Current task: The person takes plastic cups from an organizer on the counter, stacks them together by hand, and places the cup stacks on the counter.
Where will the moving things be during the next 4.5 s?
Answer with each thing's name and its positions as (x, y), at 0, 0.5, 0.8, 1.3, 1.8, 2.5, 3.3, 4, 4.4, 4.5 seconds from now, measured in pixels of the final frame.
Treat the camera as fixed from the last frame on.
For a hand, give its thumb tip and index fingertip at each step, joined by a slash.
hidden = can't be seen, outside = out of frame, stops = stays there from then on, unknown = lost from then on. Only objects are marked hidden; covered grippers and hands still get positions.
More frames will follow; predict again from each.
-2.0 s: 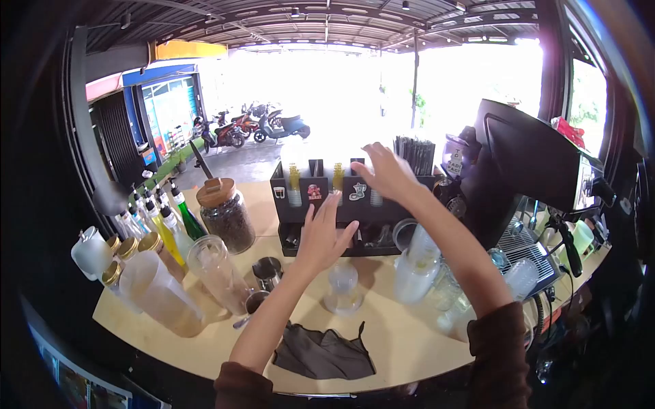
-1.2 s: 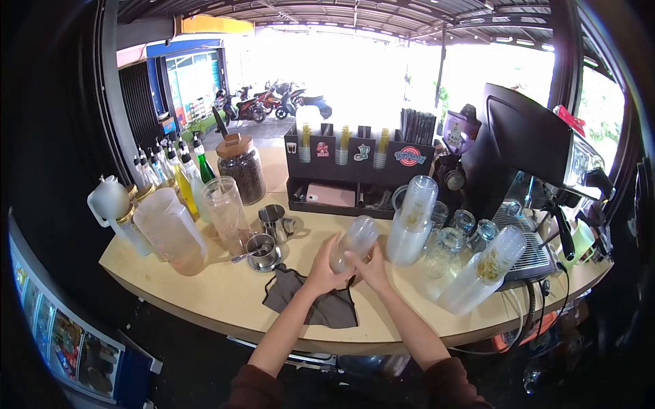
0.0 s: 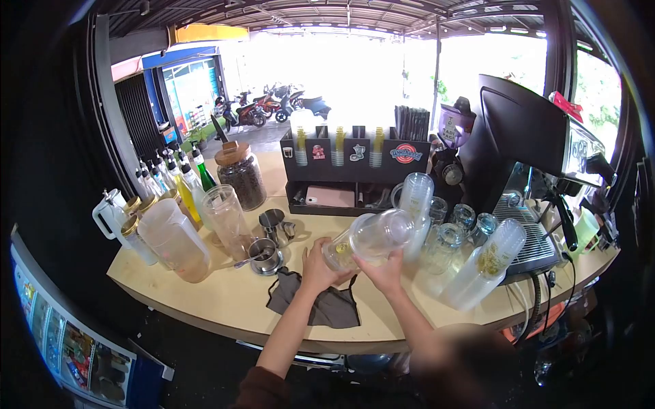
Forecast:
clear plastic cup with yellow logo: (383, 234) (365, 236) (336, 243) (361, 248) (366, 249) (354, 230) (376, 120) (379, 130) hidden hidden
left hand: (352, 269)/(328, 240) (343, 258)/(315, 228) (352, 261)/(321, 225) (356, 264)/(336, 227) (359, 253)/(340, 228) (355, 253)/(349, 202) (331, 169)/(322, 135) (332, 167)/(324, 134) (349, 196)/(347, 179) (345, 210)/(342, 191)
right hand: (354, 258)/(382, 228) (355, 258)/(387, 219) (357, 262)/(363, 229) (396, 249)/(383, 238) (405, 245)/(389, 237) (351, 256)/(361, 206) (365, 105)/(370, 91) (364, 122)/(373, 104) (351, 189)/(351, 164) (354, 215)/(355, 189)

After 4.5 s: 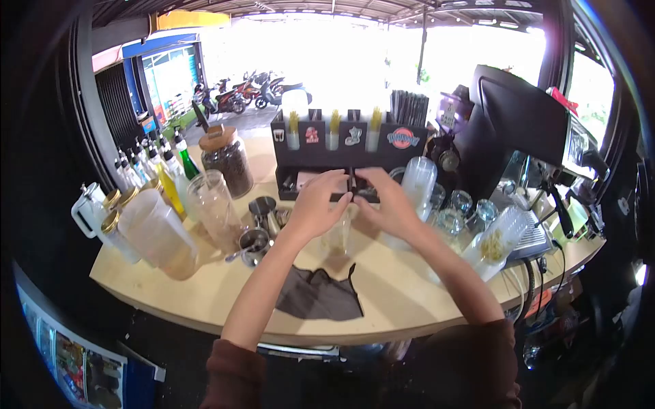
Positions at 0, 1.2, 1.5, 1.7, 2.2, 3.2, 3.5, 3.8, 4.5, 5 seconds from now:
clear plastic cup with yellow logo: (338, 235) (339, 246) (339, 247) (335, 244) (341, 245) (346, 178) (331, 94) (335, 105) hidden hidden
left hand: (349, 196)/(345, 176) (335, 255)/(320, 221) (337, 248)/(322, 226) (326, 237)/(313, 226) (337, 244)/(328, 225) (350, 204)/(339, 158) (321, 141)/(303, 108) (316, 155)/(308, 119) (326, 155)/(309, 121) (399, 224)/(379, 189)
right hand: (359, 201)/(360, 174) (375, 235)/(361, 238) (377, 233)/(362, 236) (371, 238)/(359, 237) (376, 234)/(366, 235) (337, 192)/(347, 146) (324, 85)/(335, 56) (317, 90)/(326, 69) (313, 102)/(332, 79) (401, 254)/(404, 245)

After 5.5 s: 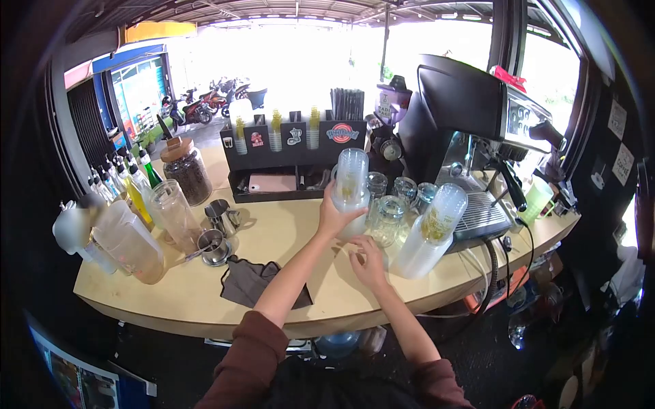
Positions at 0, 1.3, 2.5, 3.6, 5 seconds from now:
tall stack of clear plastic cups: (350, 193) (333, 225) (329, 232) stops
clear plastic cup with yellow logo: hidden (333, 208) (178, 240) (183, 268) (192, 283)
left hand: (363, 209)/(330, 178) (349, 250)/(320, 218) (168, 241)/(155, 224) (175, 273)/(180, 254) (194, 307)/(181, 267)
right hand: (351, 253)/(352, 242) (327, 252)/(343, 205) (209, 263)/(210, 223) (201, 277)/(198, 270) (213, 294)/(210, 280)

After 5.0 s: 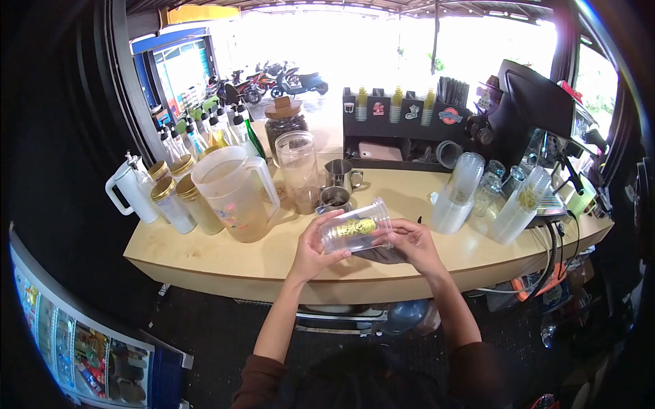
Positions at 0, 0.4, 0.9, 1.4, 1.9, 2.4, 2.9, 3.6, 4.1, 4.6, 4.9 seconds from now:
tall stack of clear plastic cups: (457, 193) (457, 193) (457, 193) (457, 193) (457, 193) (457, 193) (457, 193) (469, 187) (468, 203) (473, 180) (473, 180)
clear plastic cup with yellow logo: (355, 228) (357, 220) (432, 157) (384, 69) (362, 84) (366, 82) hidden hidden hidden hidden hidden
clear plastic cup with yellow logo: hidden hidden hidden hidden hidden hidden hidden (470, 176) (478, 154) (446, 162) (438, 172)
left hand: (350, 255)/(338, 212) (355, 228)/(344, 199) (426, 184)/(413, 141) (370, 117)/(350, 94) (357, 118)/(347, 93) (367, 116)/(355, 90) (457, 202)/(443, 162) (475, 210)/(460, 182) (477, 210)/(459, 181) (456, 179)/(427, 151) (430, 199)/(426, 160)
right hand: (388, 236)/(378, 224) (380, 257)/(373, 237) (447, 169)/(440, 128) (378, 63)/(382, 43) (351, 79)/(349, 66) (360, 73)/(362, 62) (479, 140)/(486, 120) (466, 205)/(477, 174) (475, 186)/(488, 153) (459, 186)/(466, 145) (455, 167)/(449, 162)

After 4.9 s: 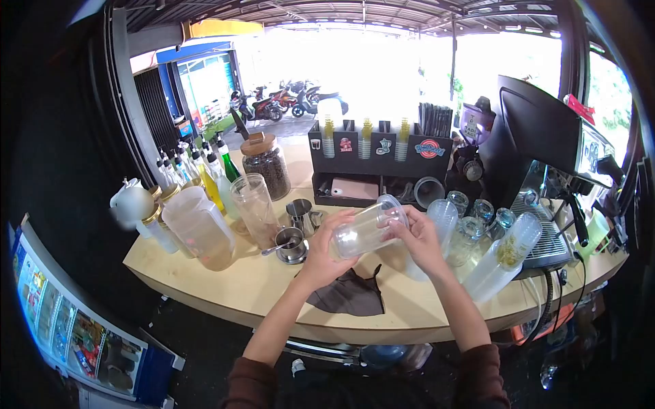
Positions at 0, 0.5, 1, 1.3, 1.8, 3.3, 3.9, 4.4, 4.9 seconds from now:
tall stack of clear plastic cups: (432, 235) (432, 235) (432, 235) (432, 235) (432, 235) (432, 235) (443, 243) (433, 255) (431, 244)
clear plastic cup with yellow logo: (369, 228) (370, 235) (358, 229) (348, 203) (365, 101) hidden hidden hidden hidden
clear plastic cup with yellow logo: hidden hidden hidden hidden hidden hidden (436, 228) (439, 200) (368, 208)
left hand: (362, 256)/(352, 215) (367, 261)/(355, 222) (354, 238)/(340, 210) (355, 226)/(347, 182) (351, 155)/(341, 126) (423, 268)/(414, 223) (435, 269)/(424, 234) (430, 263)/(418, 222) (365, 233)/(342, 199)
right hand: (391, 223)/(387, 216) (404, 239)/(393, 231) (392, 248)/(395, 223) (348, 218)/(345, 179) (354, 93)/(360, 72) (448, 224)/(459, 214) (426, 265)/(448, 225) (437, 236)/(459, 194) (394, 236)/(405, 188)

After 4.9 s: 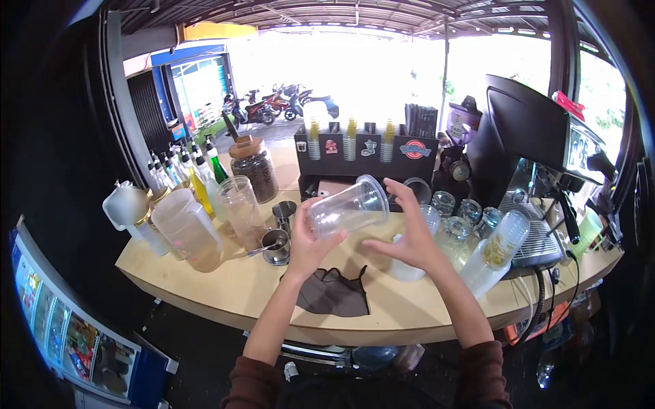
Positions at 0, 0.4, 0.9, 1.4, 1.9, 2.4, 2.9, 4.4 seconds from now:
clear plastic cup with yellow logo: (348, 208) (337, 214) (349, 223) (358, 220) (387, 192) (391, 101) (390, 120) hidden
left hand: (345, 232)/(322, 199) (330, 240)/(310, 205) (335, 239)/(326, 209) (344, 218)/(348, 208) (399, 209)/(377, 171) (379, 156)/(368, 130) (381, 164)/(370, 132) (418, 266)/(394, 227)
right hand: (373, 235)/(384, 187) (373, 216)/(366, 210) (382, 221)/(372, 214) (391, 231)/(381, 224) (387, 207)/(391, 167) (383, 95)/(392, 73) (375, 113)/(385, 99) (404, 263)/(439, 226)

